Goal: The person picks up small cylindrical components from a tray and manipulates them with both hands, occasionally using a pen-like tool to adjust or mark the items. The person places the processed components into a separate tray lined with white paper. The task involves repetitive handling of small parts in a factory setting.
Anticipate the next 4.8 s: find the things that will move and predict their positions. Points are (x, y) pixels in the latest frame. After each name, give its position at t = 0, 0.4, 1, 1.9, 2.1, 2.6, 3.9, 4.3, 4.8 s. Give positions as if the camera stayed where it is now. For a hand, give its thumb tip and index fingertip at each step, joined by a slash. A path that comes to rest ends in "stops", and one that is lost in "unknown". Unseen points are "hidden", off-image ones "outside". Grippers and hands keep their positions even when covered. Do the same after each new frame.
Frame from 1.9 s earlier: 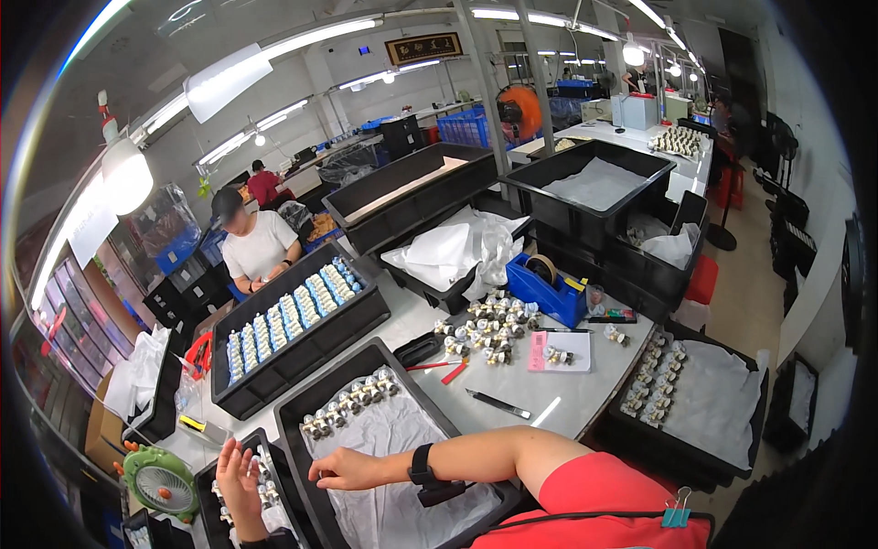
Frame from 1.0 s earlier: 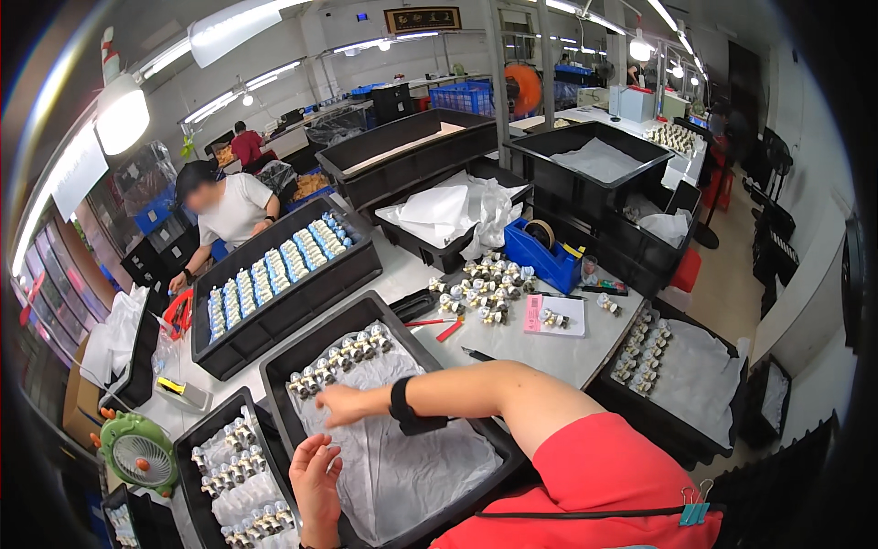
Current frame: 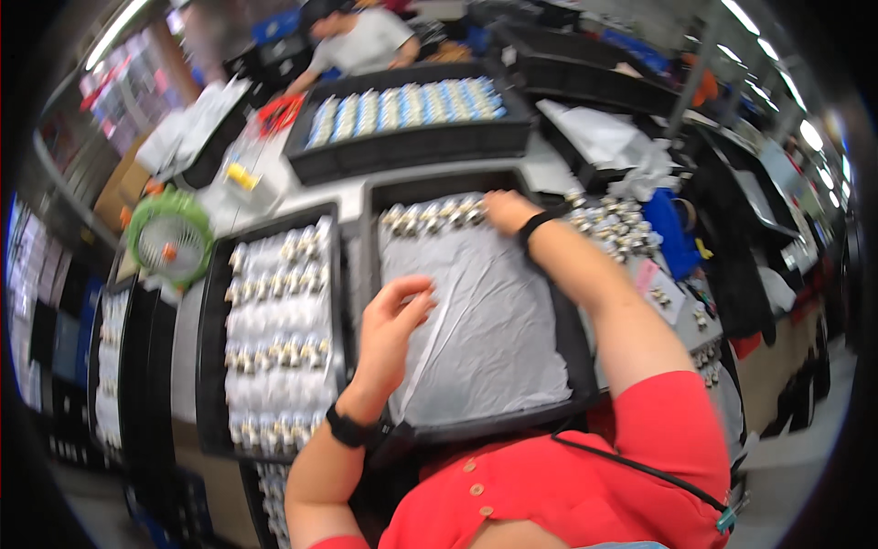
left hand: (424, 297)/(428, 284) (425, 291)/(428, 279) (411, 283)/(412, 269) (406, 280)/(389, 251) (414, 284)/(390, 253) (415, 285)/(387, 252) (395, 279)/(382, 251) (406, 283)/(388, 250) (418, 289)/(403, 255)
right hand: (500, 219)/(494, 206) (503, 230)/(496, 200) (488, 217)/(476, 196) (413, 309)/(402, 224) (412, 309)/(399, 228) (410, 308)/(399, 233) (411, 306)/(400, 260) (417, 280)/(408, 254) (421, 257)/(419, 260)

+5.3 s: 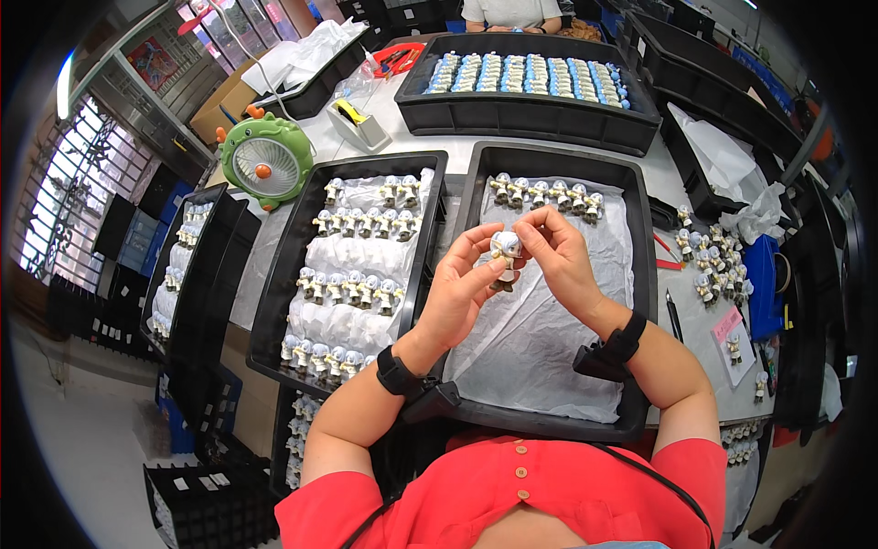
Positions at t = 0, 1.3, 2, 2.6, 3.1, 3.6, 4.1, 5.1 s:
small white and blue figurine: (503, 259) (489, 256) (511, 265) (524, 276) stops
black pen-like craft knife: (674, 317) (674, 317) (674, 317) (671, 326) (723, 229) (603, 266) stops
left hand: (501, 260)/(502, 228) (480, 257)/(483, 227) (500, 267)/(504, 232) (519, 274)/(523, 241) stops
right hand: (523, 227)/(519, 232) (504, 222)/(504, 226) (676, 284)/(685, 277) (674, 311)/(678, 284) (710, 213)/(682, 167) (572, 260)/(581, 240) (558, 272)/(564, 255) (557, 272)/(563, 255)

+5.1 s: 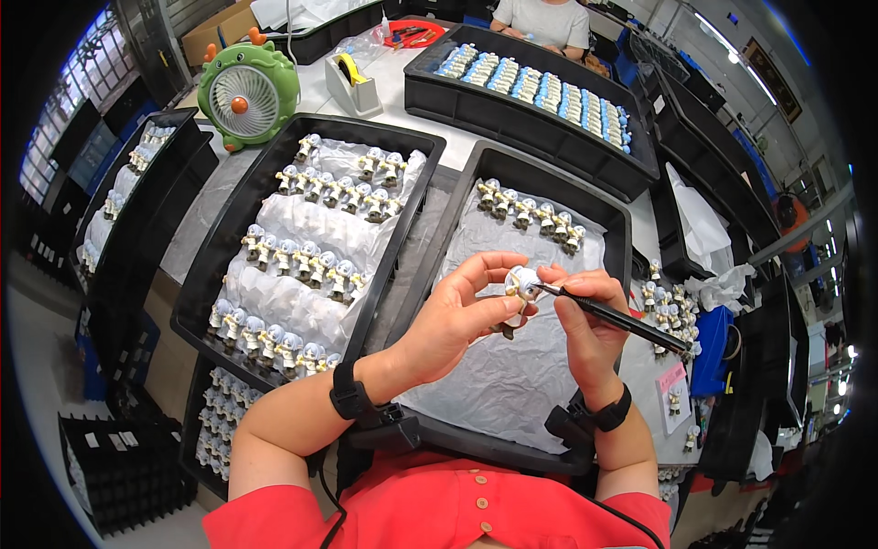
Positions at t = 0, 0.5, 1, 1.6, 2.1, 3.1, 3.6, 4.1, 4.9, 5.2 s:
black pen-like craft knife: (615, 317) (615, 321) (608, 323) (606, 324) (611, 325) (607, 322) (608, 322) (654, 298) (592, 355) (613, 359)
left hand: (518, 300)/(523, 263) (515, 297)/(521, 258) (516, 294)/(523, 259) (512, 290)/(521, 256) (512, 290)/(521, 255) (507, 288)/(520, 254) (508, 286)/(520, 253) (509, 284)/(520, 252) (516, 292)/(521, 258) (516, 290)/(520, 256)
right hand: (553, 302)/(568, 287) (551, 302)/(565, 287) (547, 303)/(563, 290) (547, 299)/(560, 291) (547, 299)/(561, 289) (545, 301)/(558, 289) (544, 301)/(557, 288) (603, 273)/(613, 262) (548, 297)/(549, 282) (567, 300)/(571, 286)

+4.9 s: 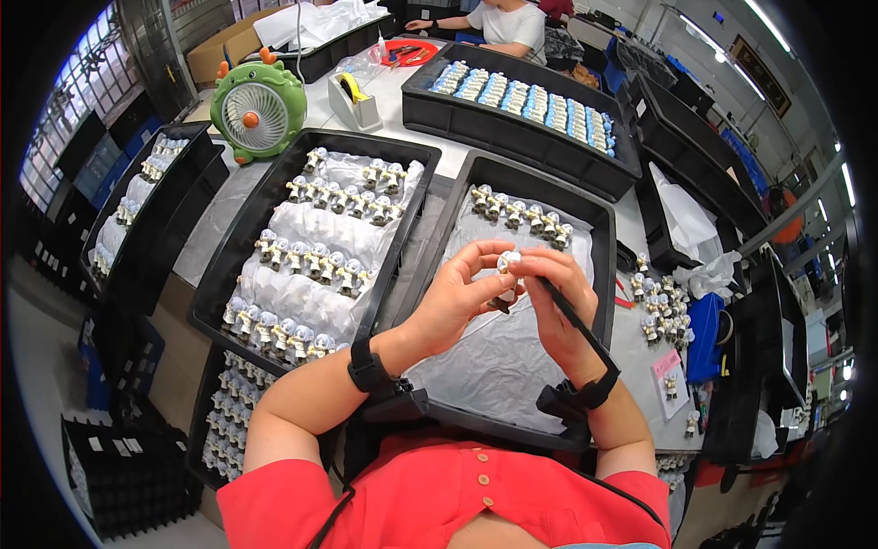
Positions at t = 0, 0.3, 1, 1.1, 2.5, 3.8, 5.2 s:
small white and blue figurine: (506, 279) (508, 277) (509, 273) (510, 274) (490, 260) stops
black pen-like craft knife: (576, 323) (595, 323) (649, 281) (644, 293) (623, 289) stops
left hand: (506, 275)/(510, 247) (506, 272)/(510, 245) (496, 266)/(513, 238) (497, 266)/(516, 238) (471, 250)/(488, 230) (481, 249)/(508, 240) (476, 243)/(506, 244)
right hand: (534, 276)/(534, 261) (551, 277)/(552, 263) (632, 286)/(627, 286) (627, 299)/(624, 301) (476, 303)/(506, 225) (473, 307)/(513, 219) (473, 309)/(502, 231)

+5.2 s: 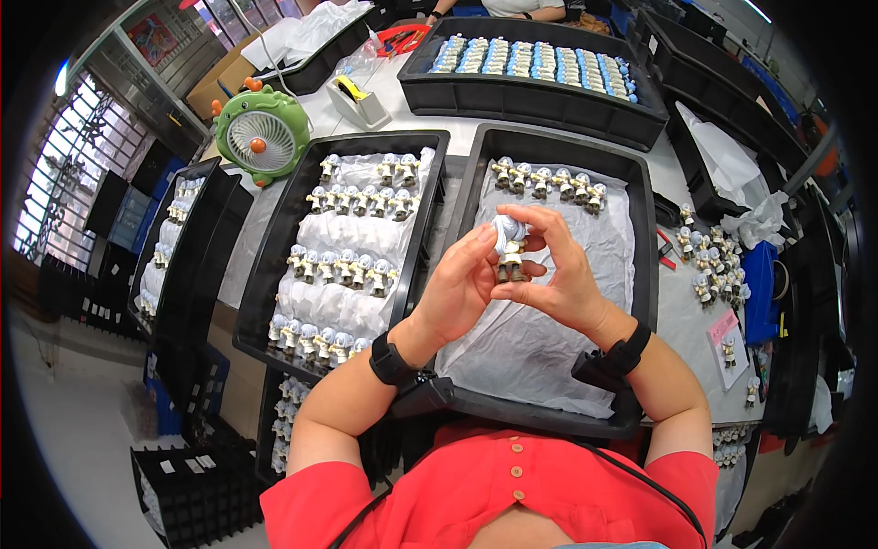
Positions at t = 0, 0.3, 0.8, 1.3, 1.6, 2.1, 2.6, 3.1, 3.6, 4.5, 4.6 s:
small white and blue figurine: (510, 248) (510, 247) (509, 247) (512, 244) (508, 239) (502, 227) (352, 157) (371, 163) stops
left hand: (486, 228)/(523, 222) (484, 226)/(521, 221) (486, 224)/(521, 223) (487, 223)/(521, 225) (482, 226)/(510, 223) (497, 226)/(501, 202) (356, 158)/(344, 150) (373, 167)/(366, 157) (379, 166)/(369, 158) (525, 190)/(524, 171) (525, 191)/(522, 166)
right hand: (494, 298)/(511, 210) (496, 295)/(509, 209) (496, 293)/(509, 209) (501, 289)/(515, 213) (508, 277)/(525, 227) (515, 262)/(530, 228) (524, 234)/(528, 217) (529, 232)/(531, 221) (527, 232)/(526, 223) (541, 213)/(539, 203) (543, 210)/(541, 202)

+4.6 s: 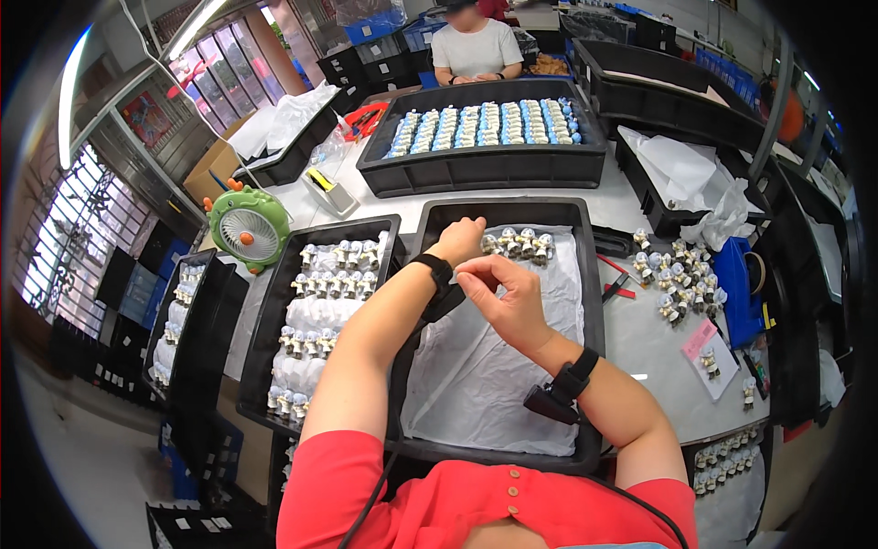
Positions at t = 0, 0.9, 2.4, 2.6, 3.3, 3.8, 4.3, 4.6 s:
small white and blue figurine: hidden (428, 300) (431, 296) (429, 297) (431, 295) (434, 292) (434, 304) (388, 269)
left hand: (481, 253)/(476, 230) (425, 317)/(418, 264) (430, 313)/(417, 265) (429, 313)/(419, 266) (418, 303)/(415, 264) (424, 305)/(420, 267) (430, 308)/(429, 273) (386, 269)/(381, 252)
right hand: (465, 276)/(464, 268) (443, 330)/(443, 298) (459, 299)/(443, 283) unknown

